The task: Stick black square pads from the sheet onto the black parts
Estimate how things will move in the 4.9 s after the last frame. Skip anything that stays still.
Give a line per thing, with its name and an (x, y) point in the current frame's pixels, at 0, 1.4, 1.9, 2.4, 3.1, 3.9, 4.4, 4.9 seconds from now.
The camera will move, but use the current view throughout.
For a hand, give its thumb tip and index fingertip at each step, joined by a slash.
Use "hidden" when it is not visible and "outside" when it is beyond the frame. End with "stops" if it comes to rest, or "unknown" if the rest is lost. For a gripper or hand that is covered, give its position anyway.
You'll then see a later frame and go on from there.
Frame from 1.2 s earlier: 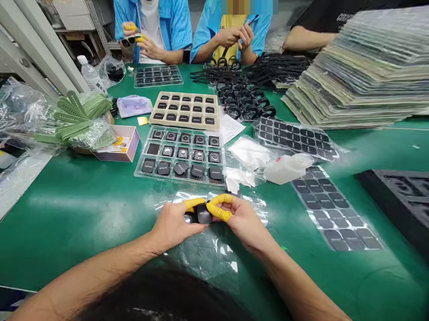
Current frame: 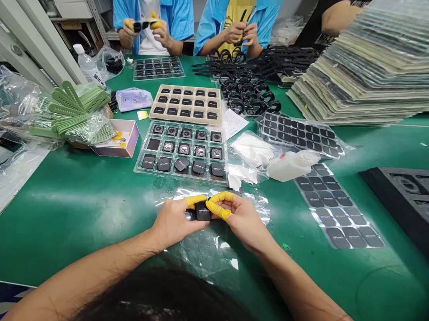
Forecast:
black smartwatch body: (202, 211) (211, 206) (153, 144) stops
black smartwatch body: (168, 146) (168, 146) (169, 148) (171, 149) (199, 209) (200, 208) (198, 210) (199, 207)
black square pad: (203, 210) (210, 205) (153, 143) stops
small white wiping cloth: (234, 182) (234, 182) (234, 182) (234, 182) (234, 182) (235, 177) (203, 211) (229, 197)
left hand: (205, 221)/(207, 200) (212, 227)/(211, 201) unknown
right hand: (200, 209)/(208, 205) (203, 205)/(207, 191) (157, 146)/(160, 143) (159, 153)/(177, 152) (199, 203)/(199, 204) (233, 173)/(236, 180) (201, 207)/(193, 213) (208, 196)/(204, 199)

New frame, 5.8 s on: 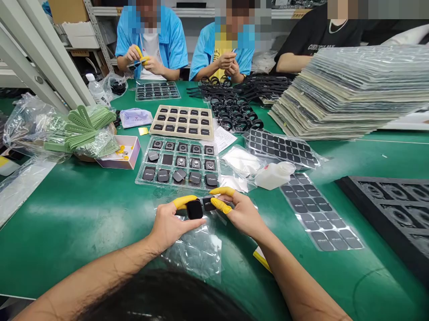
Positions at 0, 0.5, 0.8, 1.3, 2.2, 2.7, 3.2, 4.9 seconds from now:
black smartwatch body: (194, 210) (196, 211) (199, 214) (197, 215) (197, 215) (197, 215) (197, 215) (201, 215)
black square pad: (209, 204) (234, 210) (200, 214) (197, 215) (197, 213) (197, 214) (197, 214) (201, 215)
left hand: (202, 220)/(196, 200) (203, 222)/(198, 203) (201, 223)/(199, 205) (201, 225)/(199, 207) (202, 225)/(200, 206) (203, 225)/(200, 206) (202, 225)/(199, 206) (210, 234)/(204, 211)
right hand: (207, 200)/(207, 196) (227, 202)/(231, 203) (195, 211)/(203, 209) (194, 214)/(202, 210) (194, 214)/(202, 209) (194, 211)/(202, 210) (194, 210)/(202, 210) (196, 206)/(200, 199)

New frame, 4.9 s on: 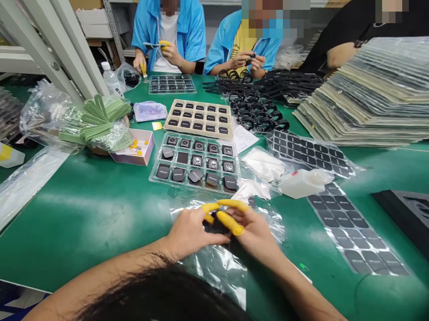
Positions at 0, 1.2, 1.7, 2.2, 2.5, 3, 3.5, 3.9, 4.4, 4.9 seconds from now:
black smartwatch body: (221, 221) (182, 157) stops
black smartwatch body: (196, 160) (221, 210) (217, 220) (214, 218) (214, 218) (216, 219) (213, 220) (219, 225) (221, 229) (215, 218)
black square pad: (221, 220) (182, 156) stops
small white wiping cloth: (243, 193) (243, 193) (243, 193) (243, 193) (242, 198) (225, 219) (218, 217) (251, 196) stops
right hand: (218, 211)/(220, 202) (217, 208)/(221, 194) (216, 214)/(216, 213) (255, 202)/(266, 205) (240, 189)/(238, 190) (220, 214)/(215, 217) (220, 207)/(216, 211) (232, 218)/(220, 203) (232, 207)/(231, 208) (224, 216)/(227, 214)

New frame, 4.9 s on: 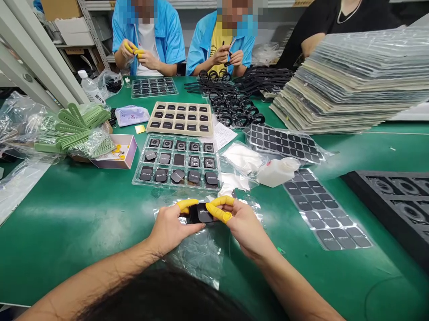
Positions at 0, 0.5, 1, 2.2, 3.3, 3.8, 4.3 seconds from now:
black smartwatch body: (197, 214) (196, 216) (195, 216) (193, 217) (195, 219) (193, 210) (187, 156)
black square pad: (205, 213) (197, 216) (197, 216) (194, 216) (197, 219) (200, 207) (191, 155)
left hand: (202, 225)/(198, 204) (201, 227)/(200, 207) (201, 227)/(201, 207) (200, 227)/(201, 206) (205, 232)/(202, 211) (204, 225)/(204, 207) (189, 218)/(198, 215)
right hand: (198, 211)/(205, 209) (192, 216)/(203, 213) (193, 215)/(203, 214) (192, 215)/(203, 213) (192, 206)/(199, 218) (195, 205)/(203, 202) (197, 158)/(194, 156)

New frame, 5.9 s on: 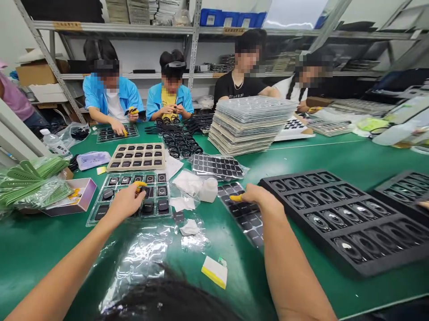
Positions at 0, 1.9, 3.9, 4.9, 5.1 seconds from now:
black smartwatch body: (141, 189) (123, 222) (142, 236) (150, 236) (148, 240)
small white wiping cloth: (190, 228) hidden (190, 225) (170, 239) (166, 253)
clear sheet of black pads: hidden (174, 236) (148, 272) stops
left hand: (143, 193)/(144, 190) (131, 231)/(127, 211) (149, 248)/(146, 227) (147, 240)/(153, 231) (144, 235)/(151, 233)

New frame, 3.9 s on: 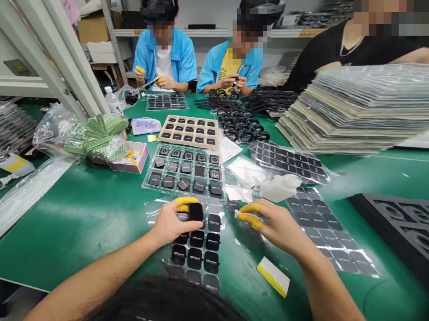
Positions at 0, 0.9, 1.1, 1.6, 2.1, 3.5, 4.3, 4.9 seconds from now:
black smartwatch body: (196, 211) (202, 214) (201, 217) (204, 222) (205, 227) (198, 223) (201, 221) (198, 216)
small white wiping cloth: (241, 216) (217, 222) (212, 234) (213, 242) (224, 238) (201, 221) (219, 220) (232, 201)
left hand: (206, 226)/(199, 203) (203, 217)/(206, 210) (198, 211)/(202, 211) (213, 236)/(209, 215) (210, 251)/(209, 218) (203, 235)/(205, 215) (204, 234)/(204, 213) (205, 229)/(201, 209)
right hand: (238, 213)/(239, 217) (205, 216)/(209, 218) (198, 231)/(205, 234) (203, 244)/(209, 239) (211, 234)/(216, 242) (205, 219)/(197, 221) (204, 216)/(201, 220) (233, 202)/(232, 196)

